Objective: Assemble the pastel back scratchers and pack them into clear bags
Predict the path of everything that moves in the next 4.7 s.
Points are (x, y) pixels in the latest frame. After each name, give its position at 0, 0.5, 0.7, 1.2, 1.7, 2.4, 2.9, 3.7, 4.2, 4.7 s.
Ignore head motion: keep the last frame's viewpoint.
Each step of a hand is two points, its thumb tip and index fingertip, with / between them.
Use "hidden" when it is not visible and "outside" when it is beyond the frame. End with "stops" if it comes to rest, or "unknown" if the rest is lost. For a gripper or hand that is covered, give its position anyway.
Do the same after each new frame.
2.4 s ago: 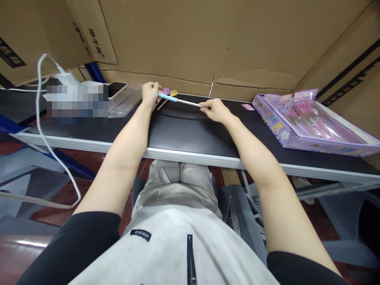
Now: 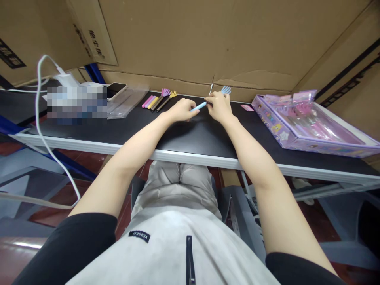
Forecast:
blue telescopic back scratcher: (208, 101) (185, 104) (186, 105) (185, 107) (185, 107) (186, 107) (185, 107) (201, 103) (207, 99) (204, 99)
left hand: (198, 111)/(195, 116) (184, 111)/(182, 109) (184, 113)/(182, 110) (185, 111)/(182, 115) (181, 112)/(181, 114) (187, 106)/(182, 113) (184, 115)/(182, 114) (190, 113)/(189, 113) (194, 109)/(193, 109) (196, 105)/(193, 109)
right hand: (207, 103)/(202, 101) (201, 114)/(198, 109) (202, 114)/(198, 111) (202, 115)/(198, 112) (202, 116)/(198, 112) (202, 116)/(198, 112) (201, 116)/(198, 112) (208, 92)/(207, 97) (210, 84)/(208, 95) (212, 83)/(209, 94)

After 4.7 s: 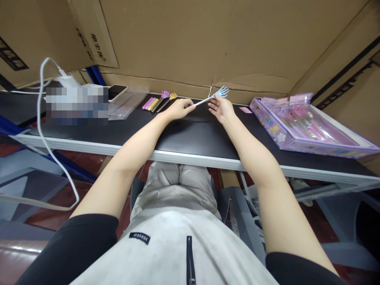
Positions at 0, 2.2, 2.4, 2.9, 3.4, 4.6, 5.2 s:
blue telescopic back scratcher: (203, 101) (190, 88) (193, 90) (193, 91) (192, 91) (195, 94) (195, 109)
left hand: (195, 107)/(193, 111) (155, 90)/(154, 94) (148, 94)/(148, 96) (170, 95)/(169, 96) unknown
right hand: (210, 86)/(208, 96) (232, 71)/(223, 88) (243, 72)/(232, 88) (218, 75)/(217, 91) (214, 82)/(213, 91) (198, 86)/(201, 97) (193, 104)/(191, 105)

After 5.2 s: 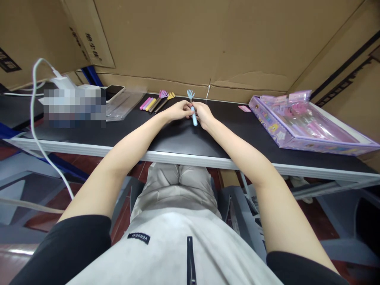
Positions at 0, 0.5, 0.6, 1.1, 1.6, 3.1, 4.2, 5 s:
blue telescopic back scratcher: (193, 108) (210, 106) (214, 107) stops
clear plastic bag: (126, 103) (126, 103) (126, 103) (126, 103) (126, 103) (129, 97) (175, 97) (177, 91)
left hand: (193, 114)/(193, 109) (181, 113)/(185, 113) (178, 111)/(182, 112) (177, 111)/(181, 112) (178, 111)/(181, 112) (153, 103)/(139, 99) (170, 92)/(170, 80) (184, 110)/(181, 80)
right hand: (191, 103)/(189, 105) (208, 111)/(202, 106) (213, 112)/(210, 109) (213, 116)/(212, 113) (213, 116)/(212, 110) (213, 116)/(208, 111) (188, 110)/(184, 89) (193, 86)/(193, 92)

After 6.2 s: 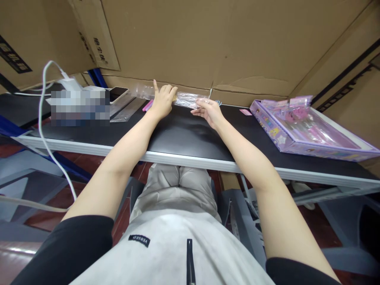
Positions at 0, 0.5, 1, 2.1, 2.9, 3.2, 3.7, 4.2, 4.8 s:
blue telescopic back scratcher: (220, 109) (220, 109) (220, 109) (220, 109) (219, 114) (221, 114) (215, 103) (211, 110) (206, 108)
clear plastic bag: (172, 96) (170, 99) (169, 104) (168, 107) (165, 105) (160, 105) (158, 105) stops
left hand: (178, 102)/(183, 92) (178, 105)/(184, 98) (178, 109)/(185, 102) (183, 113)/(186, 110) (179, 112)/(181, 108) (177, 112)/(177, 108) (176, 113)/(176, 110) (175, 113)/(176, 108) (178, 115)/(177, 109)
right hand: (192, 100)/(195, 101) (192, 107)/(196, 105) (190, 107)/(195, 109) (187, 110)/(194, 110) (213, 114)/(217, 111) (222, 120)/(224, 115) (220, 108)/(226, 107) (218, 111)/(227, 108) (213, 110)/(220, 106)

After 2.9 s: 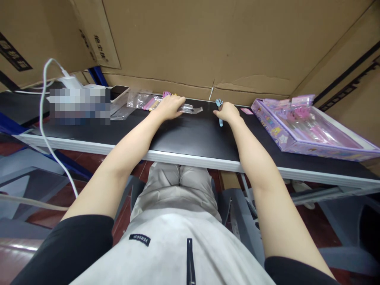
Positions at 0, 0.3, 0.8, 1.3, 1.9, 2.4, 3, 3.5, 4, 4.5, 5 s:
blue telescopic back scratcher: (220, 113) (223, 114) (216, 102) (212, 109) (208, 107) (209, 105) (212, 105) (209, 106) (202, 106) (188, 110) (187, 104)
clear plastic bag: (166, 104) (161, 104) (159, 104) (158, 105) (159, 107) (158, 107) (159, 108) (159, 108) (160, 108) (162, 108) (168, 101)
left hand: (180, 111)/(182, 107) (178, 112)/(178, 107) (177, 112)/(177, 109) (176, 113)/(177, 107) (179, 114)/(178, 108) (180, 116)/(179, 110) (181, 116)/(179, 110) (182, 117)/(180, 109) (183, 116)/(181, 110) (185, 115)/(184, 111) (180, 114)/(182, 98)
right hand: (215, 113)/(218, 110) (223, 119)/(225, 114) (221, 107)/(227, 106) (220, 110)/(228, 108) (215, 109)/(222, 105) (216, 107)/(222, 104) (218, 105)/(225, 103) (217, 105)/(223, 103) (209, 107)/(212, 104) (201, 114)/(204, 111) (201, 109)/(203, 108)

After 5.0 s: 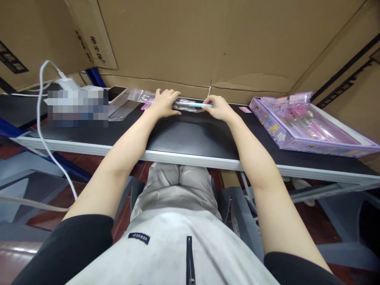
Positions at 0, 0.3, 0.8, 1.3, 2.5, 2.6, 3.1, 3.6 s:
blue telescopic back scratcher: (184, 103) (181, 104) (178, 103) (178, 105) (187, 114) (188, 115) (194, 114) (195, 116)
clear plastic bag: (166, 101) (169, 102) (171, 103) (174, 104) (188, 115) (189, 115) (195, 116) (195, 117)
left hand: (178, 113)/(180, 97) (171, 106)/(174, 102) (171, 106)/(174, 105) (173, 108)/(177, 107) (184, 111)/(196, 104) (185, 112)/(197, 105) (182, 112)/(194, 102) (192, 117)/(197, 116)
right hand: (199, 108)/(201, 107) (198, 109)/(201, 109) (199, 110)/(206, 109) (195, 114)/(204, 111) (187, 109)/(196, 117) (184, 112)/(194, 119) (191, 113)/(193, 116) (196, 116)/(194, 115)

